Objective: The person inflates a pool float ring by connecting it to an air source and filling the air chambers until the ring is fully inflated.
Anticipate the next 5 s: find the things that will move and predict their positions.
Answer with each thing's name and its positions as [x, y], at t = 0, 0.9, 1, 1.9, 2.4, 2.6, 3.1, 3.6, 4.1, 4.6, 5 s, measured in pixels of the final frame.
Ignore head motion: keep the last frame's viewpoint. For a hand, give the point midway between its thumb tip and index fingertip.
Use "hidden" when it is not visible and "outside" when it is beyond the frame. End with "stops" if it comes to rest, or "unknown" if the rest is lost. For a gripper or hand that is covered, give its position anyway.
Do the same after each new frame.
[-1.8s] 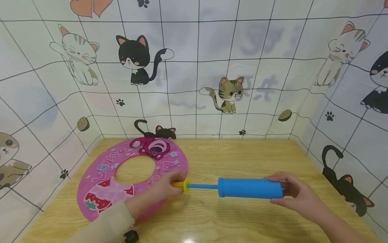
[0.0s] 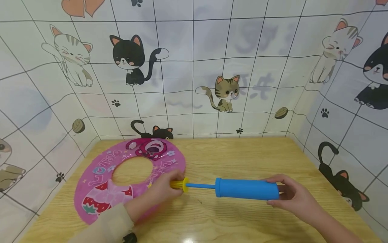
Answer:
blue hand pump with yellow nozzle: [240, 189] [223, 186] [219, 186] [247, 185] [251, 185] [238, 185] [220, 184] [241, 182] [261, 183] [231, 184] [218, 187]
left hand: [187, 186] [189, 186] [191, 186] [193, 182] [191, 185] [192, 185] [199, 186] [198, 182] [191, 185] [196, 186] [197, 185]
right hand: [269, 191] [250, 187] [246, 187] [277, 185] [283, 185] [267, 185] [246, 185] [270, 181] [293, 182] [259, 182] [245, 187]

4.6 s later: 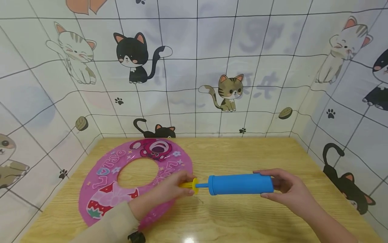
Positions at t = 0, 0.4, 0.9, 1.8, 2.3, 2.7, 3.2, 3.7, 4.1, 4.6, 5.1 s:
blue hand pump with yellow nozzle: [234, 184] [220, 187] [247, 185] [225, 186] [227, 187] [251, 187] [239, 188] [215, 189] [225, 187] [253, 190] [233, 188]
pink inflatable pool ring: [136, 180] [137, 180] [132, 178] [134, 179] [133, 180] [129, 178] [129, 179] [132, 181] [129, 180] stops
left hand: [198, 185] [200, 185] [191, 183] [196, 185] [194, 185] [186, 186] [189, 185] [195, 190] [189, 189] [185, 188] [191, 187]
right hand: [262, 183] [247, 188] [278, 187] [251, 186] [256, 187] [283, 189] [268, 189] [241, 189] [253, 188] [284, 190] [260, 189]

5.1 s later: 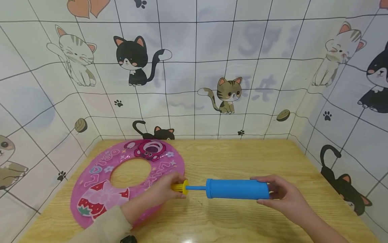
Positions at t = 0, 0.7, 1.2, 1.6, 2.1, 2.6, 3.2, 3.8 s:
blue hand pump with yellow nozzle: [231, 189] [216, 192] [240, 189] [244, 192] [220, 195] [213, 194] [241, 192] [235, 198]
left hand: [189, 188] [194, 192] [181, 185] [181, 188] [189, 192] [192, 192] [178, 188] [181, 192]
right hand: [258, 190] [244, 194] [270, 190] [275, 194] [248, 197] [241, 196] [271, 193] [264, 201]

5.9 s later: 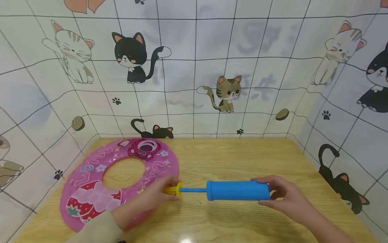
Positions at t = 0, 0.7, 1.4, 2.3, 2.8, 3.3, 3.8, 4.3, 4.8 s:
blue hand pump with yellow nozzle: [232, 190] [212, 191] [239, 189] [218, 188] [212, 187] [234, 186] [242, 187] [220, 186] [211, 185]
left hand: [183, 190] [192, 193] [180, 189] [187, 189] [192, 189] [183, 185] [179, 185] [188, 186] [191, 188]
right hand: [258, 190] [238, 191] [267, 188] [244, 188] [239, 188] [262, 187] [270, 187] [246, 187] [238, 185]

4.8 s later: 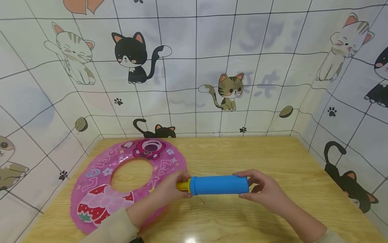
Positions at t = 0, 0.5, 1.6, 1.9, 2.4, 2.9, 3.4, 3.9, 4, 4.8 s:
blue hand pump with yellow nozzle: [214, 185] [236, 186] [217, 185] [215, 186] [237, 184] [254, 184] [233, 184] [220, 184] [223, 184] [251, 187]
left hand: [194, 188] [184, 186] [193, 187] [194, 188] [188, 187] [182, 187] [192, 188] [197, 187] [196, 187] [182, 184]
right hand: [241, 185] [263, 185] [244, 184] [242, 185] [267, 182] [284, 184] [261, 182] [248, 184] [252, 184] [281, 188]

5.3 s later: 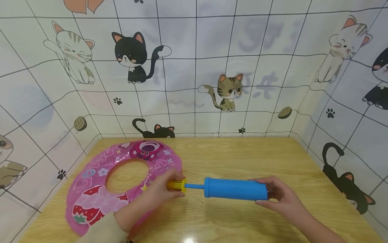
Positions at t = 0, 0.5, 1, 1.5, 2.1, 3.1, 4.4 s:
blue hand pump with yellow nozzle: [229, 189] [214, 188] [233, 188] [242, 191] [215, 184] [242, 185] [213, 185]
left hand: [187, 186] [193, 188] [181, 185] [176, 187] [187, 183] [178, 182] [193, 185]
right hand: [257, 191] [242, 189] [262, 189] [271, 190] [242, 185] [271, 186] [241, 188]

